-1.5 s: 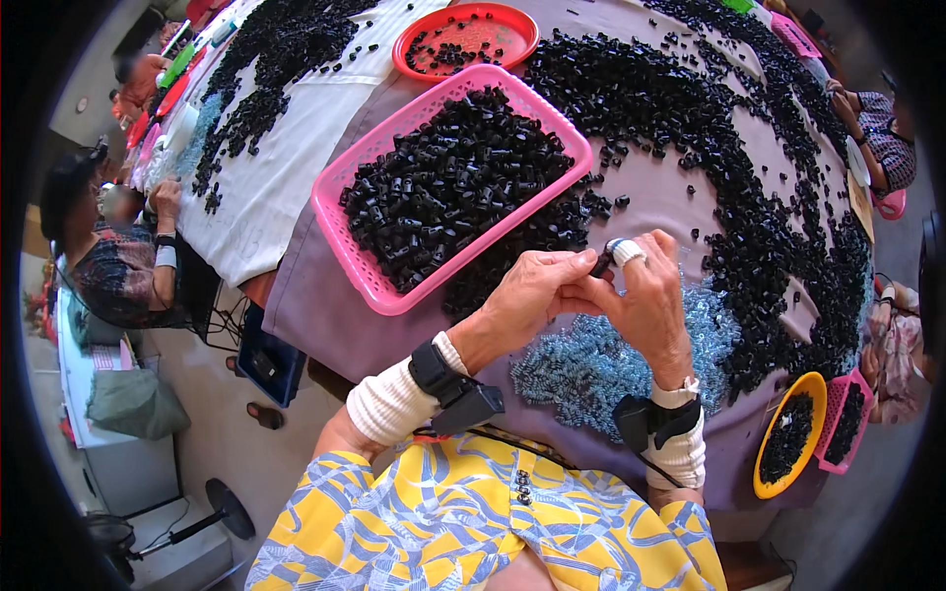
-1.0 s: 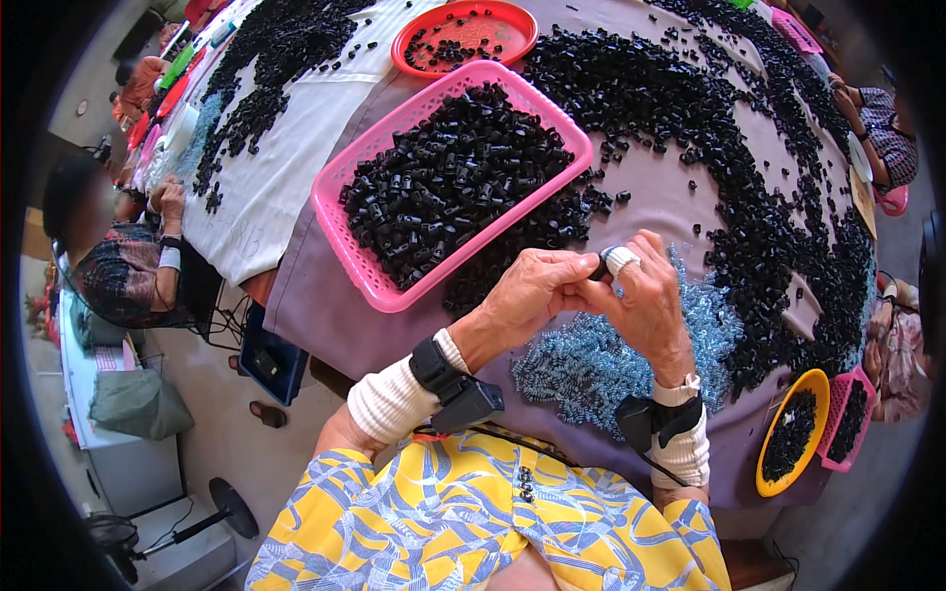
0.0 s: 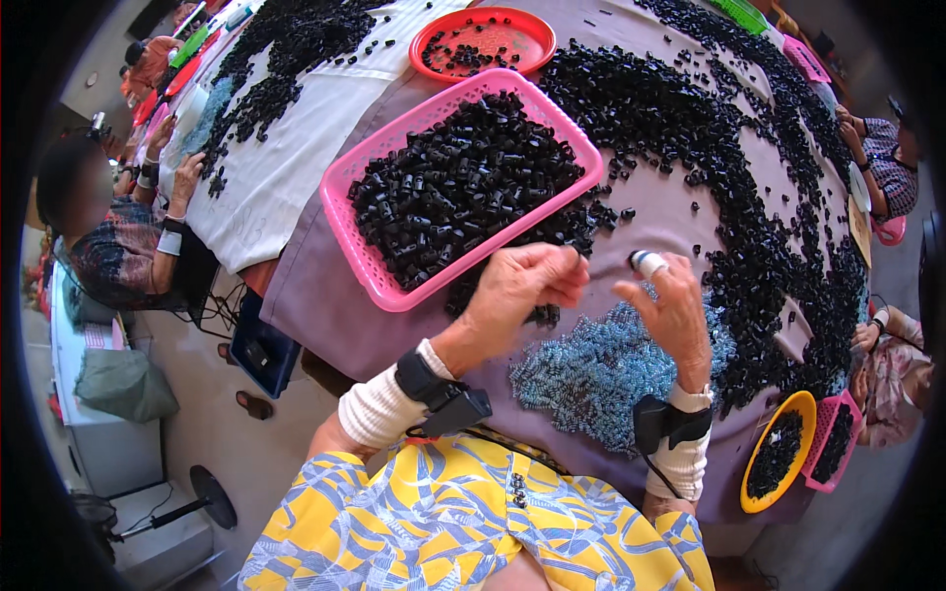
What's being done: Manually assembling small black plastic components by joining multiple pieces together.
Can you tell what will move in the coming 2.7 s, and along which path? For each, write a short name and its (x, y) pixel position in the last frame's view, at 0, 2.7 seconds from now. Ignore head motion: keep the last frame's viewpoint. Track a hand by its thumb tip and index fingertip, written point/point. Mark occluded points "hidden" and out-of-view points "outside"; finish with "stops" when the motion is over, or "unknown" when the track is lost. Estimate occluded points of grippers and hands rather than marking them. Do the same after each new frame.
left hand: (567, 250)/(582, 268) (537, 241)/(545, 236)

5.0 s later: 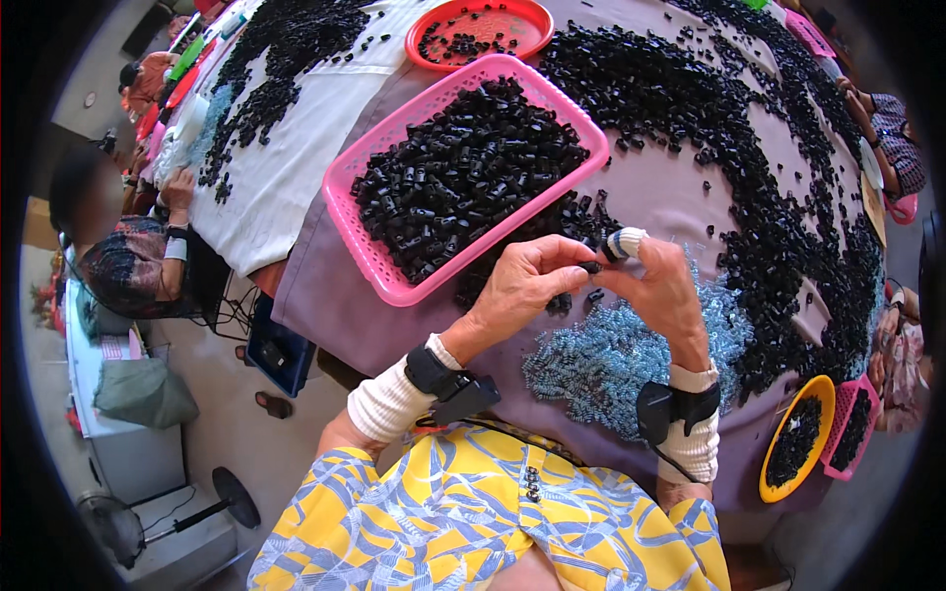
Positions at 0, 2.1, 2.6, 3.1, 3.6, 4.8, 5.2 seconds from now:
small black plastic component: (590, 267) (573, 247) (579, 247) (584, 247) (611, 244) (616, 233) (617, 234)
left hand: (581, 274)/(591, 257) (567, 254)/(571, 241) unknown
right hand: (594, 278)/(606, 259) (642, 277)/(648, 269) (627, 276)/(635, 265) (615, 265)/(619, 253) (614, 262)/(627, 247) (638, 241)/(648, 230) (633, 244)/(644, 232)

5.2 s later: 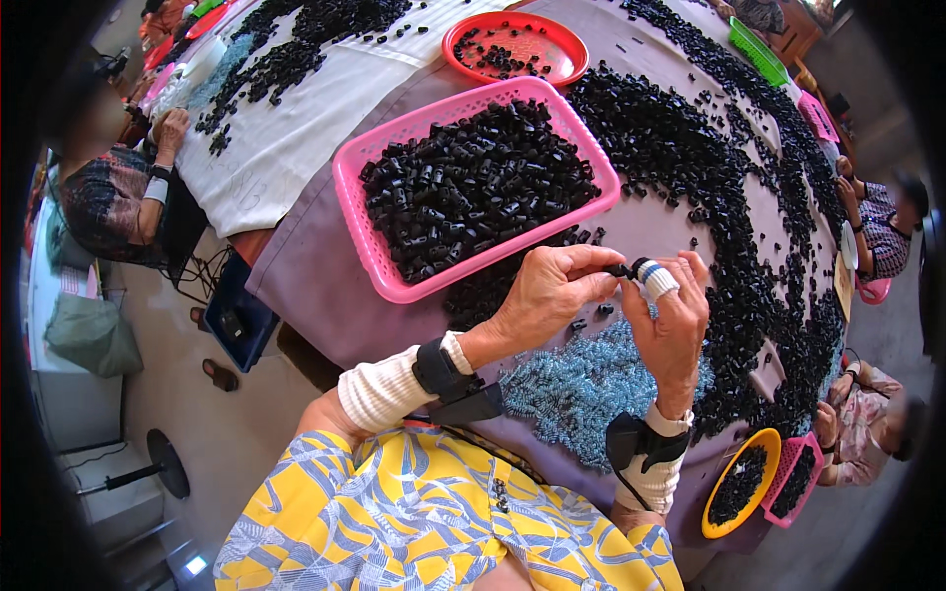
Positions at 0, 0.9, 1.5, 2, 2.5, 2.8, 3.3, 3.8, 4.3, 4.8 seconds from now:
small black plastic component: (615, 270) (615, 274) (615, 276) (607, 282) (608, 280) (606, 283) (608, 261) (554, 211) (576, 225) (606, 257)
left hand: (611, 282)/(620, 262) (607, 285)/(620, 266) (598, 284)/(615, 265) (591, 292)/(610, 272) (591, 290)/(608, 270) (587, 293)/(606, 274) (604, 268)/(613, 256) (550, 221)/(560, 206) (566, 235)/(575, 220) (606, 265)/(609, 249)
right hand: (628, 282)/(641, 274) (628, 286)/(635, 276) (626, 287)/(632, 283) (616, 295)/(624, 292) (615, 293)/(622, 291) (612, 296)/(618, 290) (634, 271)/(636, 276) (612, 262)/(622, 260) (613, 239)/(614, 231) (621, 273)/(625, 261)

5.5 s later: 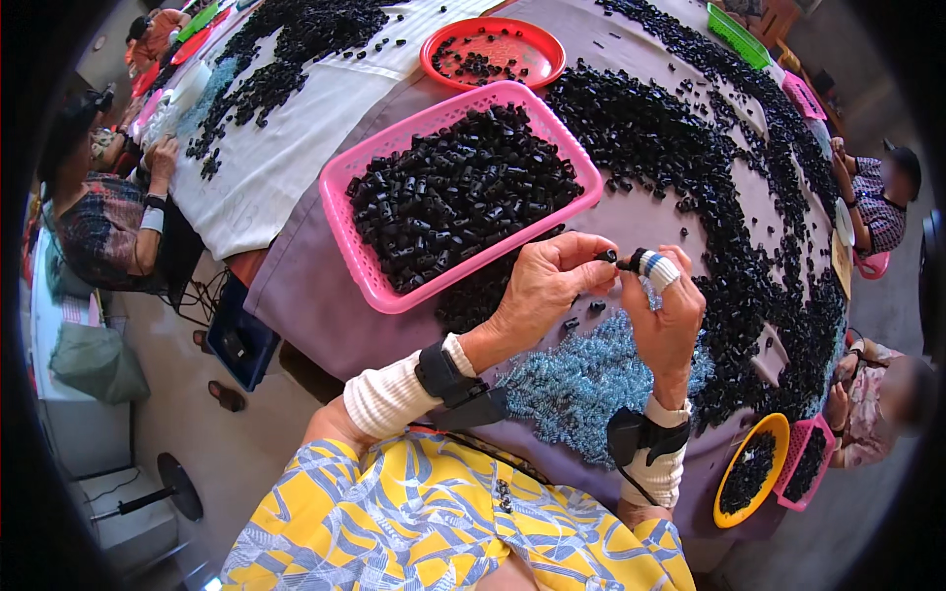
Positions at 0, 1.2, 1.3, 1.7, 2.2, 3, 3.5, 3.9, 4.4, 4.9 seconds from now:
small black plastic component: (608, 256) (612, 264) (611, 265) (609, 267) (607, 266) (606, 276) (605, 273) (603, 270) (604, 277) (592, 270)
left hand: (609, 267)/(613, 249) (613, 276)/(620, 258) (613, 276)/(619, 258) (608, 278)/(618, 261) (597, 279)/(608, 261) (591, 285)/(608, 265) (591, 285)/(606, 265) (594, 281)/(605, 264) (596, 286)/(607, 274) (587, 279)/(593, 271)
right hand: (627, 274)/(636, 264) (630, 273)/(640, 267) (630, 272)/(641, 267) (623, 276)/(631, 267) (622, 276)/(628, 266) (615, 289)/(620, 280) (614, 284)/(618, 278) (614, 282)/(619, 277) (615, 287)/(620, 283) (605, 285)/(608, 280)

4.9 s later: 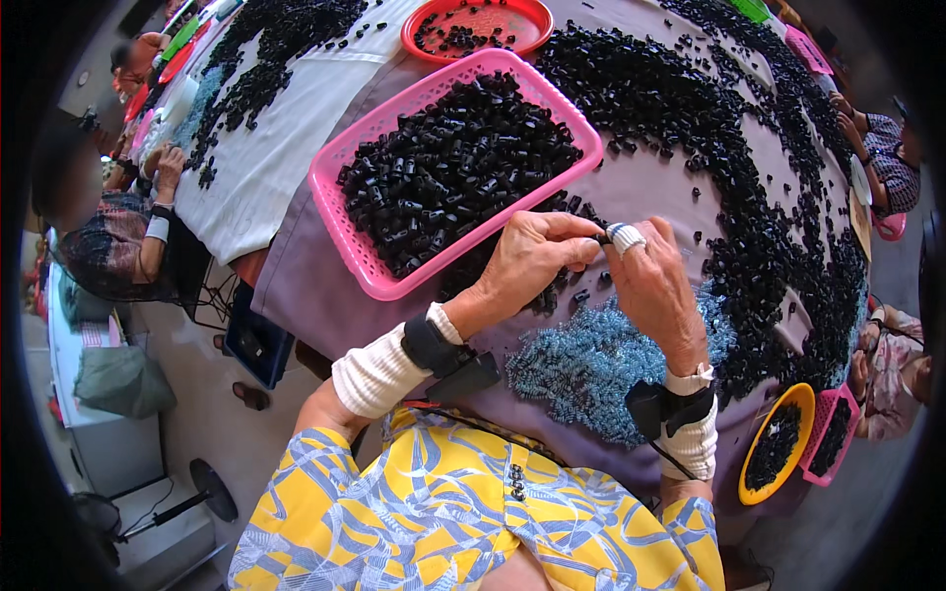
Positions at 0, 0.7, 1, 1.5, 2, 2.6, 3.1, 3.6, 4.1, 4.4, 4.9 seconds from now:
small black plastic component: (600, 239) (612, 244) (616, 247) (615, 242) (619, 243) (616, 246) (616, 244) (619, 252) (619, 258) (621, 256) (622, 264)
left hand: (594, 249)/(602, 240) (605, 252)/(611, 239) (605, 249)/(616, 240) (605, 244)/(616, 236) (608, 250)/(618, 236) (600, 252)/(613, 238) (605, 243)/(612, 238) (603, 242)/(616, 258) (604, 247)/(622, 262) (606, 238)/(623, 266) (609, 261)/(619, 275)
right hand: (615, 254)/(617, 248) (625, 250)/(632, 246) (631, 252)/(637, 249) (634, 250)/(639, 241) (629, 251)/(635, 247) (625, 258)/(629, 253) (600, 260)/(624, 245) (606, 265)/(630, 251) (604, 267)/(626, 261) (606, 264)/(632, 263) (604, 273)/(627, 262)

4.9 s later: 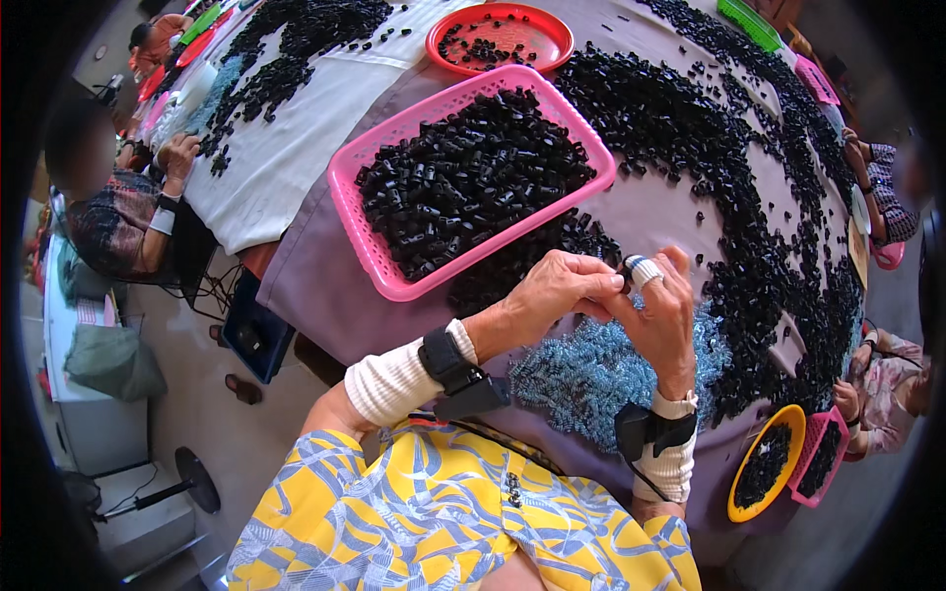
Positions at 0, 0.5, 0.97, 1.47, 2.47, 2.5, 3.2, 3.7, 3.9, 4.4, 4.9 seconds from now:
small black plastic component: hidden hidden hidden (606, 255) (600, 260) (600, 260) (618, 276) (618, 274) (620, 273) (611, 250) (578, 226)
left hand: (612, 275)/(621, 289) (507, 163)/(538, 188) (556, 217)/(568, 230) (596, 260)/(601, 247) (600, 273)/(604, 253) (600, 273)/(604, 253) (620, 286)/(624, 271) (619, 284)/(625, 268) (618, 283)/(624, 267) (610, 263)/(613, 248) (573, 234)/(579, 222)
right hand: (607, 286)/(629, 278) (650, 270)/(662, 258) (615, 267)/(627, 258) (614, 267)/(622, 259) (624, 301)/(634, 294) (625, 300)/(634, 294) (628, 276)/(632, 264) (626, 277)/(630, 262) (625, 276)/(630, 262) (640, 269)/(645, 254) (626, 266)/(624, 252)

